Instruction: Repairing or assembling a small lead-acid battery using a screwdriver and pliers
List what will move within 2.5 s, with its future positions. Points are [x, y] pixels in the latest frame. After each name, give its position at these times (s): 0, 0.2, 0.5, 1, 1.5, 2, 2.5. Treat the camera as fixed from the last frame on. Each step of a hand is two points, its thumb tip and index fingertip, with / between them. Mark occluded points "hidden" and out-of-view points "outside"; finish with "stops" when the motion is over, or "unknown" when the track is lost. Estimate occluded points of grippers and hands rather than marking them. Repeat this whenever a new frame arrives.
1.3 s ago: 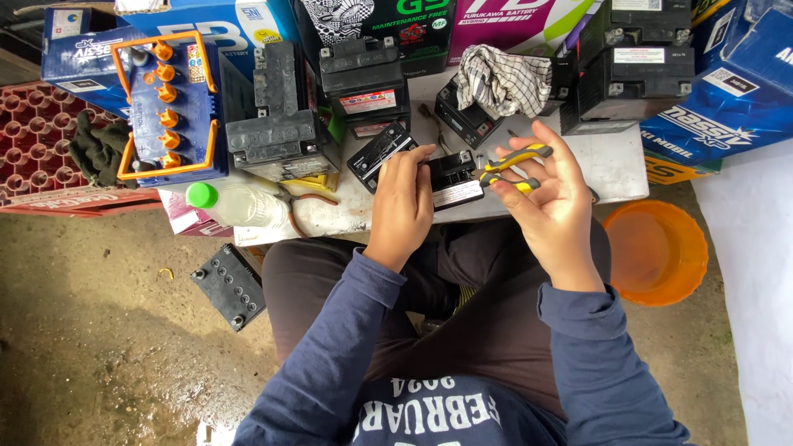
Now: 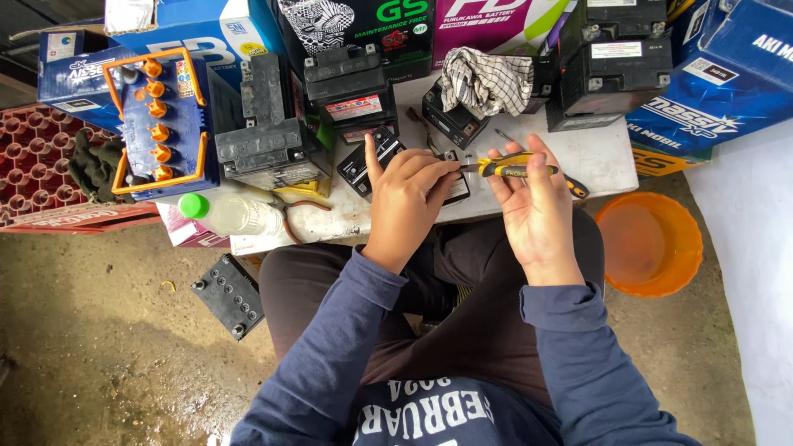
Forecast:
yellow and black pliers: [508, 165] [538, 158] [541, 154] [532, 153] [539, 153] [529, 155] [530, 156]
left hand: [457, 171]/[457, 164] [453, 168]/[452, 158] [458, 184]/[468, 169] [496, 222]/[506, 216] [488, 205]/[486, 204] [485, 194]/[502, 177] [486, 239]/[494, 218]
right hand: [540, 157]/[530, 137] [580, 153]/[569, 133] [538, 158]/[571, 142] [514, 166]/[552, 136] [525, 167]/[565, 136] [529, 166]/[558, 138] [591, 169]/[613, 142]

